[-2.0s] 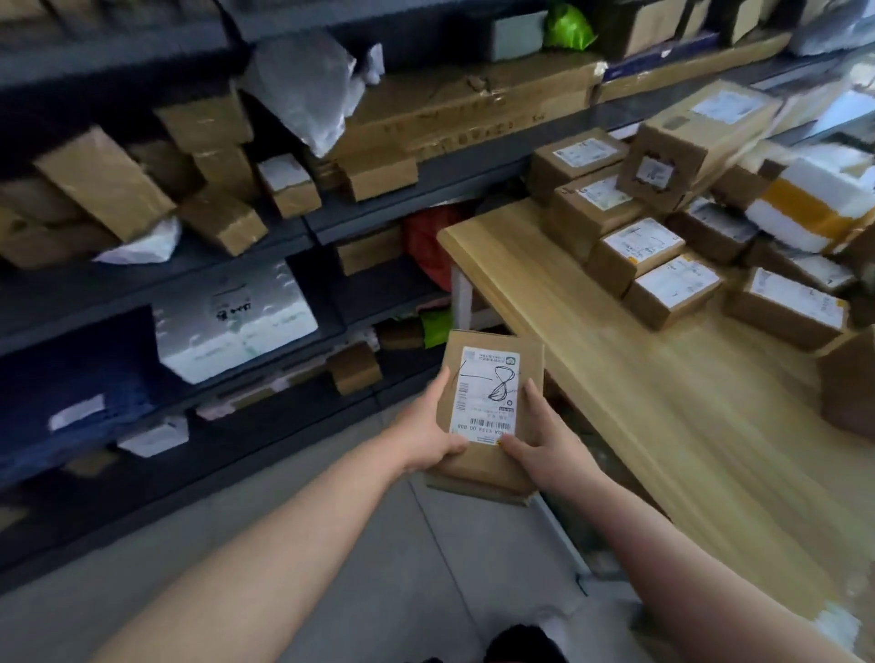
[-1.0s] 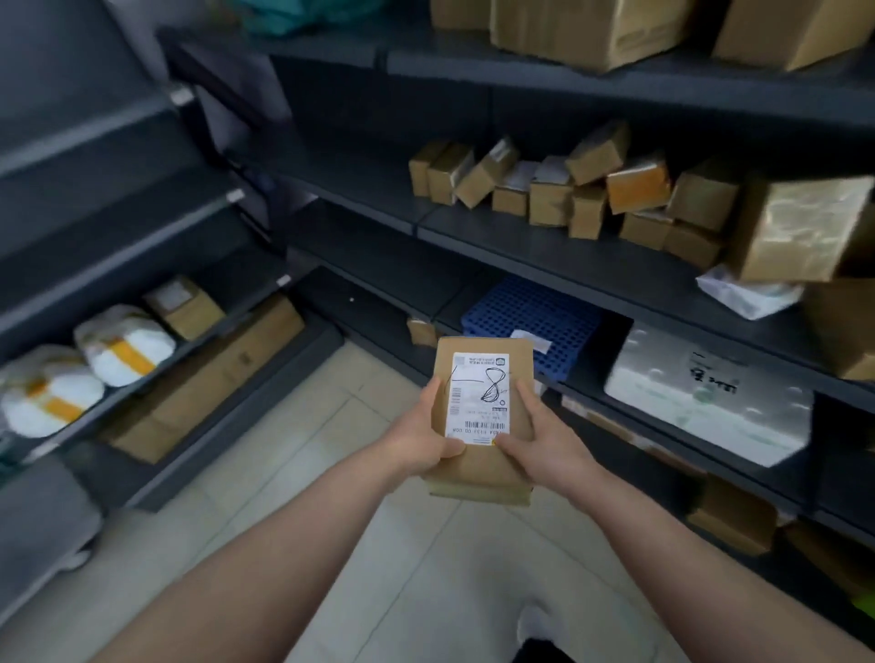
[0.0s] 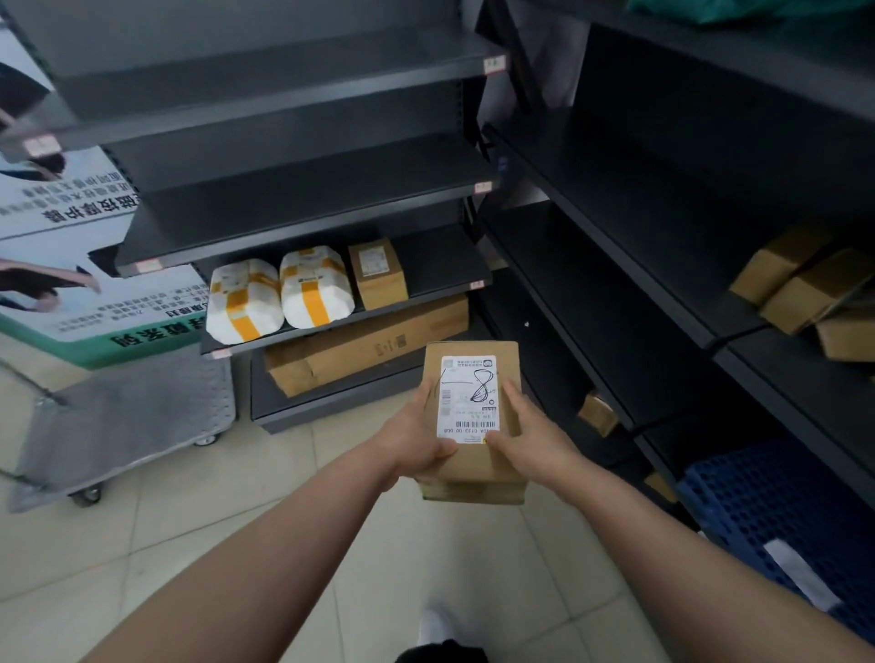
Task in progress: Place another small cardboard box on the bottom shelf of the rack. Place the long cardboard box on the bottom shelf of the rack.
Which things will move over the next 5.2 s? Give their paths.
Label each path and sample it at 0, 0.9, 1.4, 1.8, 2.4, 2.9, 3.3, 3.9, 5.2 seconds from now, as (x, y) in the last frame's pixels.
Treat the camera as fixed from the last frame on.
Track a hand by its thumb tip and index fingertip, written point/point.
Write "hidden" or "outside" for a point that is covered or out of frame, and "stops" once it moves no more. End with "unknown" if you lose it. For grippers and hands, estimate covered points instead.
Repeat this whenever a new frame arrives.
small cardboard box with large handwritten 1-8: (470, 416) (454, 275) (434, 263) (428, 260) (421, 255) (421, 257) (421, 257) (421, 257) hidden
left hand: (451, 443)/(425, 372) (446, 277)/(435, 253) (427, 270)/(426, 258) (423, 280)/(419, 258) (412, 276)/(417, 245) (411, 286)/(421, 279) (429, 289)/(442, 283) (602, 431)/(629, 419) unknown
right hand: (486, 427)/(504, 369) (461, 276)/(467, 252) (443, 264)/(445, 248) (444, 276)/(440, 258) (442, 266)/(436, 242) (449, 280)/(451, 271) (470, 299)/(478, 284) (640, 481)/(673, 470) unknown

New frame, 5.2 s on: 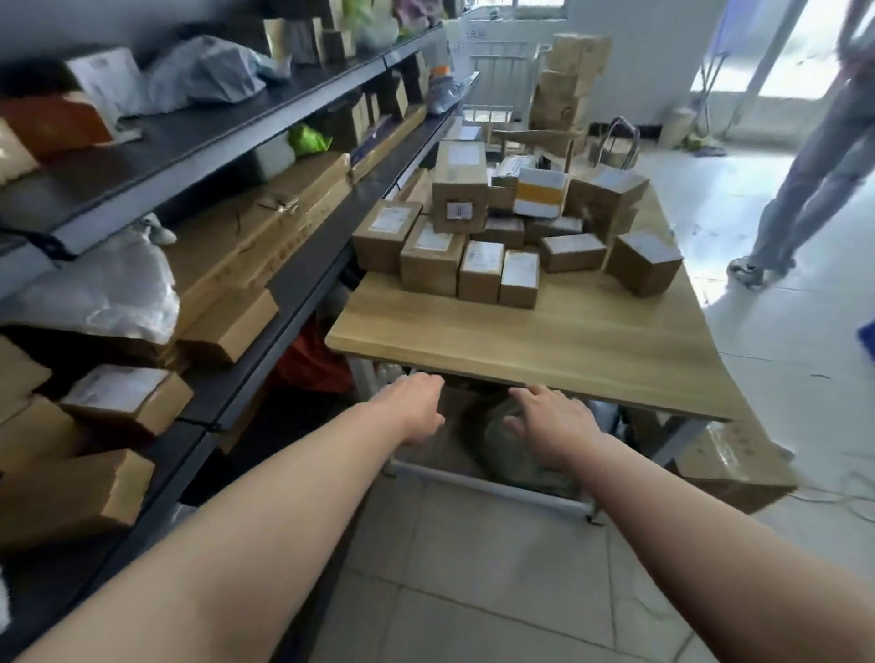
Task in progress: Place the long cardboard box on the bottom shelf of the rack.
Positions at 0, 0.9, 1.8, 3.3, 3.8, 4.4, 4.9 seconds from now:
long cardboard box with barcode: (461, 182) (461, 182) (461, 174) (623, 272) (610, 314) (609, 316) (613, 324)
left hand: (443, 413)/(439, 380) (496, 237)/(492, 221) (450, 170)/(437, 170) (615, 274)/(597, 263) (599, 325)/(573, 309) (593, 331)/(575, 299) (601, 339)/(576, 312)
right hand: (504, 413)/(511, 389) (559, 229)/(562, 217) (474, 173)/(486, 162) (654, 277)/(662, 255) (643, 331)/(646, 306) (624, 324)/(638, 292) (641, 339)/(640, 295)

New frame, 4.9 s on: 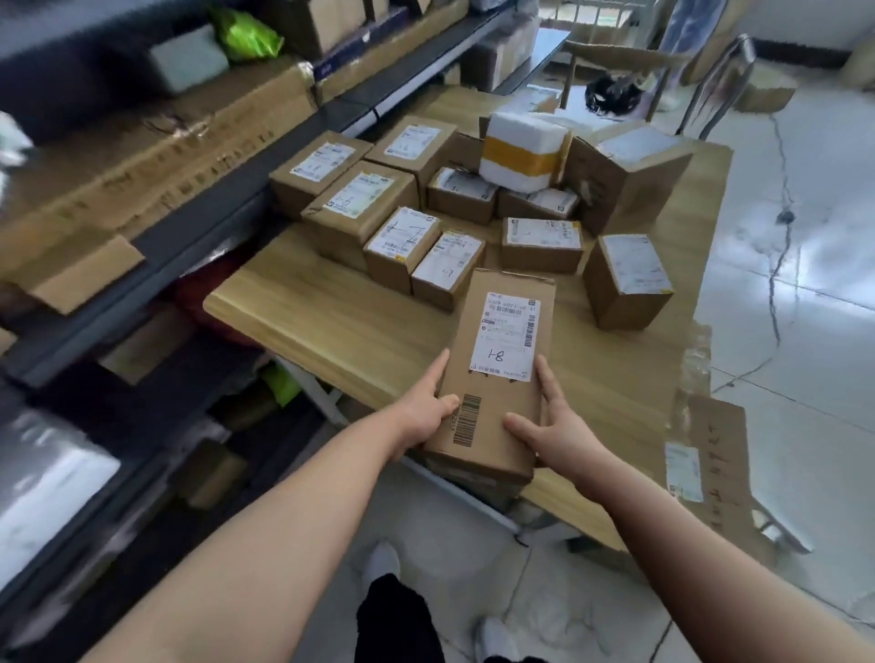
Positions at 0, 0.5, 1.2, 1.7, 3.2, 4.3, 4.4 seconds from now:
long cardboard box with barcode: (495, 376) (210, 590) hidden hidden hidden hidden hidden
left hand: (455, 397)/(448, 348) (210, 618)/(159, 568) unknown
right hand: (503, 415)/(538, 348) (282, 591)/(254, 488) unknown

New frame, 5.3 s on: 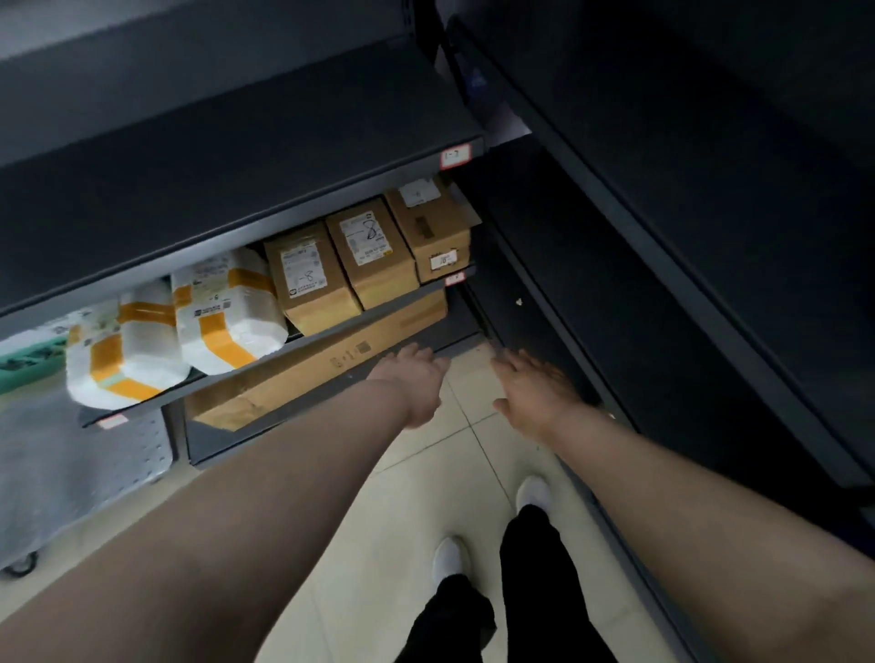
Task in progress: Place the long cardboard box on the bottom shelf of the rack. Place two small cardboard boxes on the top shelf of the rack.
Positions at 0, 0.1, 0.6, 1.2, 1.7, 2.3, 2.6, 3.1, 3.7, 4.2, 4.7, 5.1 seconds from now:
left hand: (434, 393)/(446, 350) (461, 415)/(468, 375) outside/(718, 593) outside unknown
right hand: (496, 394)/(493, 349) (520, 427)/(521, 382) outside/(781, 662) outside unknown

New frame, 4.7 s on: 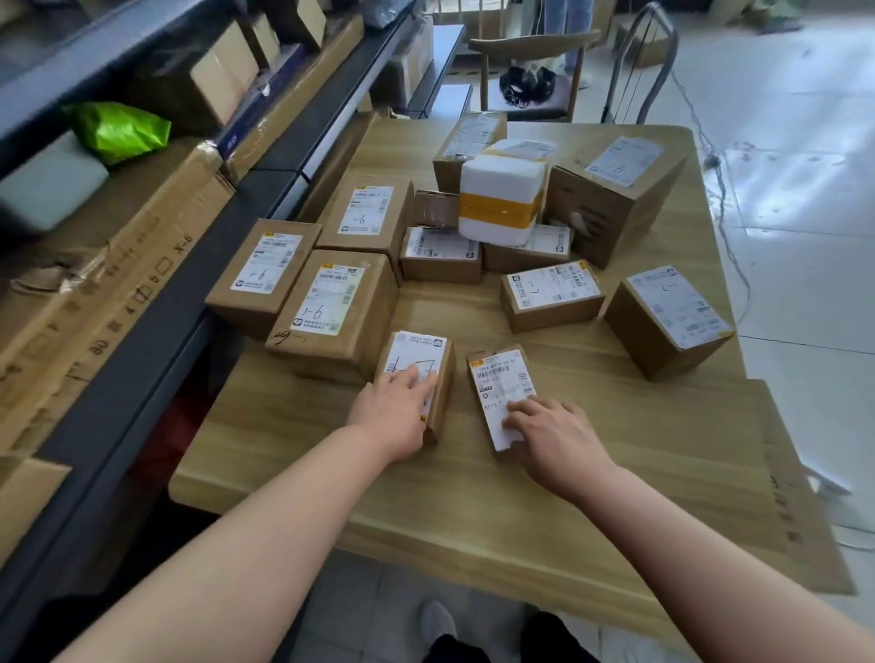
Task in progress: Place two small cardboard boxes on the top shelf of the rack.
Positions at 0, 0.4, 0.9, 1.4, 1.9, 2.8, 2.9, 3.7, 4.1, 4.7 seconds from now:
small cardboard box with large handwritten 1-7: (416, 379) (424, 419) (420, 427) (438, 449) (337, 560) hidden hidden hidden hidden hidden
small cardboard box with small handwritten 1-7: (503, 396) (509, 422) (505, 429) (509, 441) (415, 508) hidden hidden hidden hidden hidden
left hand: (421, 414)/(433, 365) (425, 419)/(400, 379) (444, 445)/(393, 430) (461, 462)/(393, 448) (356, 595)/(265, 595) unknown
right hand: (515, 437)/(500, 419) (522, 432)/(532, 383) (515, 463)/(535, 402) (523, 472)/(523, 397) (433, 537)/(416, 457) unknown

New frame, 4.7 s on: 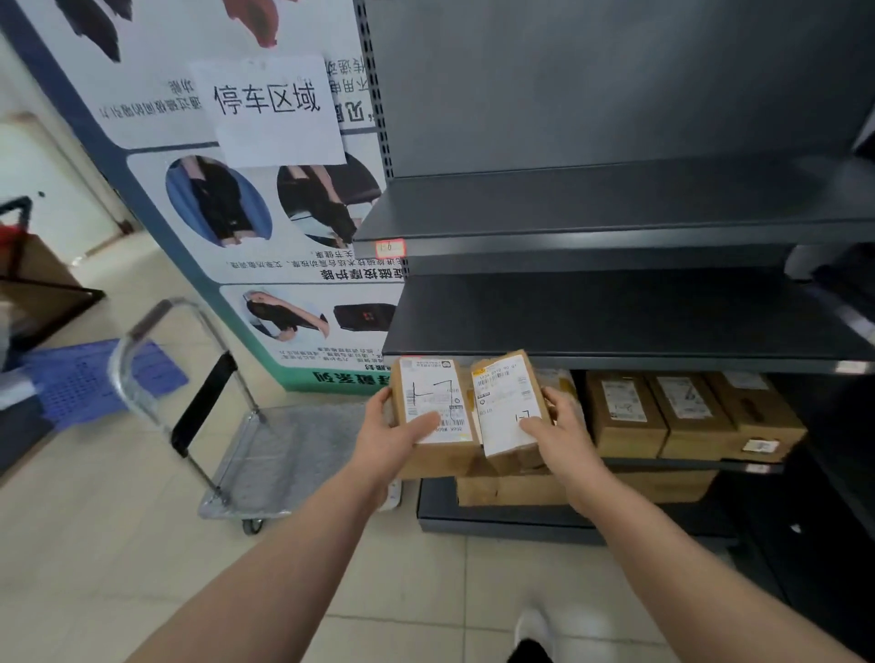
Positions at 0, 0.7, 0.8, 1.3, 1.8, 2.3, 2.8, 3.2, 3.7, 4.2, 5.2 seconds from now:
small cardboard box with large handwritten 1-7: (435, 411) (431, 335) (427, 337) (426, 332) (425, 323) (419, 316) (419, 316) hidden hidden hidden hidden
small cardboard box with small handwritten 1-7: (509, 407) (480, 324) (477, 325) (463, 319) (459, 313) (459, 312) (459, 312) hidden hidden hidden hidden
left hand: (439, 417)/(391, 386) (434, 312)/(407, 306) (427, 309)/(403, 301) (412, 322)/(421, 289) (410, 323)/(425, 283) (470, 361)/(500, 348) (644, 546)/(681, 538) outside unknown
right hand: (524, 416)/(540, 385) (492, 319)/(497, 299) (486, 325)/(486, 310) (458, 326)/(459, 308) (460, 339)/(461, 306) (518, 413)/(534, 384) outside/(750, 649) unknown

